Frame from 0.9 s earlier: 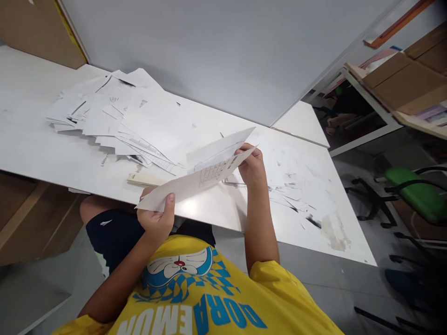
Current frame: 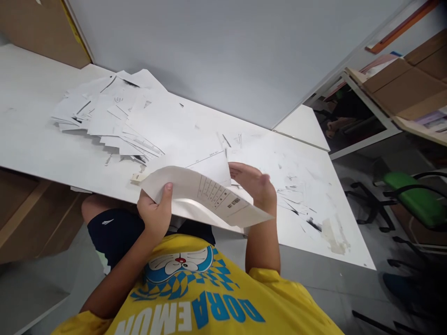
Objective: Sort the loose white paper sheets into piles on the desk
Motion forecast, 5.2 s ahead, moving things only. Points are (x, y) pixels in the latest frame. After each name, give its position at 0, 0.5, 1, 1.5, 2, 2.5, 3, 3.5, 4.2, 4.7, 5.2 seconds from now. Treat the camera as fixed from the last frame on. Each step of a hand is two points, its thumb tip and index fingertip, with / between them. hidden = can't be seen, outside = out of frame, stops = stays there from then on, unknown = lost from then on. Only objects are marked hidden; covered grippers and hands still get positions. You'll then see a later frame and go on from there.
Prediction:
paper sheets with printed table: (203, 189) (217, 183) (217, 196) (235, 179) (198, 183) (202, 185) (205, 183) (205, 179) (268, 159) (281, 170) (281, 170)
blank-faced white paper sheets: hidden hidden hidden hidden hidden hidden hidden hidden hidden (143, 119) (170, 116)
cream stapler: (138, 178) (138, 178) (138, 178) (155, 185) (159, 183) (171, 181) (176, 180) (178, 180) (167, 180) (164, 182) (164, 182)
left hand: (169, 184)/(161, 182) (186, 190)/(177, 181) (189, 196)/(180, 176) (162, 183)/(165, 169) (167, 186)/(169, 176) (173, 184)/(179, 174) (178, 183)/(182, 175) (178, 182)/(182, 175) (158, 178)/(166, 166) (137, 136)/(116, 121) (149, 119)/(151, 113)
right hand: (259, 175)/(224, 169) (240, 205)/(240, 196) (230, 208)/(231, 199) (239, 195)/(243, 187) (208, 199)/(216, 188) (204, 201)/(209, 190) (202, 202)/(206, 189) (202, 201)/(206, 189) (269, 172)/(273, 174) (292, 197)/(308, 191) (195, 148)/(203, 136)

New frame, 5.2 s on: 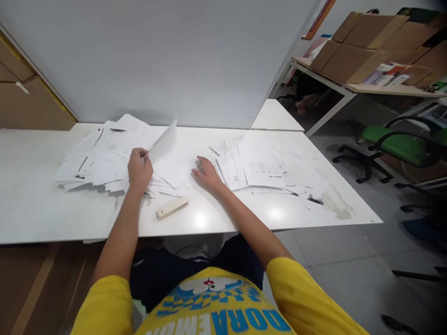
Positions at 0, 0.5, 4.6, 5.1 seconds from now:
blank-faced white paper sheets: (161, 149) (172, 157) (171, 149) (175, 142)
left hand: (143, 157)/(144, 152) (173, 163)/(167, 147) (167, 157)/(156, 160) (174, 162)/(170, 168)
right hand: (189, 168)/(193, 155) (187, 170)/(193, 154) (194, 156)/(195, 150) (200, 149)/(200, 146)

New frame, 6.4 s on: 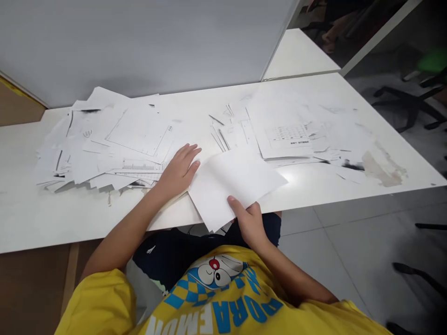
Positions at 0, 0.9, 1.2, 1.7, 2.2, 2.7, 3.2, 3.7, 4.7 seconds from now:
blank-faced white paper sheets: (230, 184) (225, 189) (252, 153) (250, 120) (253, 123) stops
paper sheets with rectangular outline: (140, 128) (140, 128) (140, 128) (140, 128) (150, 139) (154, 140) (150, 138) (154, 138) (154, 136)
left hand: (200, 162)/(204, 151) (206, 173)/(209, 157) (194, 159)/(197, 145) (170, 151)/(160, 136) (175, 156)/(169, 143) (170, 146)/(163, 133) (106, 133)/(107, 137) (116, 137)/(117, 143) (133, 140)/(121, 120)
right hand: (227, 195)/(231, 209) (218, 204)/(225, 215) (263, 163)/(266, 161) (249, 128)/(246, 139) (191, 166)/(186, 162) (181, 172)/(174, 151) (181, 172)/(175, 153) (178, 177)/(168, 163) (181, 167)/(174, 161)

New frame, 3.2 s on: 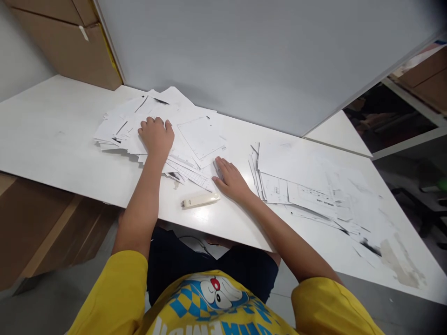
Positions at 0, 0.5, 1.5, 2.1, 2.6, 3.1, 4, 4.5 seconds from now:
paper sheets with rectangular outline: (201, 138) (204, 139) (206, 138) (234, 130) (232, 153) (256, 145) (242, 213) (246, 211)
left hand: (171, 119)/(167, 122) (176, 125)/(172, 130) (191, 133)/(190, 114) (205, 132)/(204, 118) (205, 136)/(214, 129) (209, 138)/(217, 137) (224, 181)/(239, 179) (239, 188)/(249, 176)
right hand: (213, 177)/(213, 159) (209, 180)/(204, 165) (217, 173)/(210, 165) (256, 151)/(253, 146) (256, 159)/(256, 145) (277, 166)/(279, 164) (272, 209)/(266, 203) (274, 208)/(270, 201)

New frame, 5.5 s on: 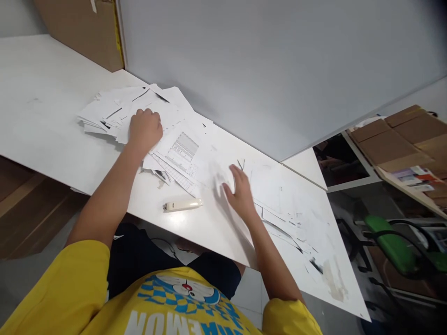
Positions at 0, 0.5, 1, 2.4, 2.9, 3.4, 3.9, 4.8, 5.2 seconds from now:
paper sheets with shaded chart: (182, 151) (182, 151) (182, 151) (189, 150) (231, 149) (233, 155) (228, 160) (228, 158) (223, 156)
left hand: (160, 122)/(162, 122) (170, 128)/(169, 132) (179, 129)/(163, 114) (174, 133)/(168, 127) (198, 139)/(192, 125) (206, 157)/(199, 143) (202, 158)/(196, 149) (202, 164)/(196, 155) (198, 159)/(193, 150)
right hand: (224, 184)/(228, 166) (202, 188)/(205, 173) (201, 188)/(205, 173) (201, 188)/(204, 172) (246, 169)/(244, 161) (242, 172)/(241, 166) (243, 174)/(241, 167) (248, 170)/(247, 162) (246, 168)/(244, 164)

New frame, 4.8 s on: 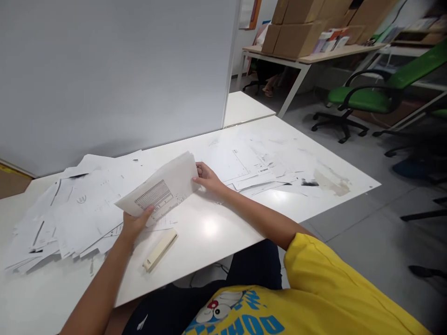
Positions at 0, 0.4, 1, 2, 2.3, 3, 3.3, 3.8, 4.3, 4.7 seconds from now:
paper sheets with shaded chart: (161, 191) (158, 190) (197, 200) (216, 231) (213, 235) (226, 225) (235, 172) stops
paper sheets with line diagram: (87, 212) (87, 212) (87, 212) (87, 212) (87, 212) (87, 212) (105, 215) (102, 205) (176, 249) (222, 251)
cream stapler: (160, 249) (160, 249) (160, 249) (175, 235) (177, 237) (181, 242) (162, 266) stops
left hand: (155, 206)/(148, 201) (152, 203)/(143, 198) (122, 199)/(135, 192) (173, 226)/(175, 225) (180, 227)/(181, 229) (177, 227)/(178, 219) (128, 224)/(113, 211) (89, 225)/(83, 214) (140, 252)/(133, 228) (208, 256)/(223, 236)
right hand: (191, 178)/(190, 169) (190, 177)/(189, 173) (234, 184)/(230, 176) (246, 217)/(239, 208) (243, 221)/(234, 210) (255, 200)/(247, 191) (255, 164)/(251, 152) (248, 170)/(244, 163) (223, 219)/(200, 212) (256, 212)/(239, 213)

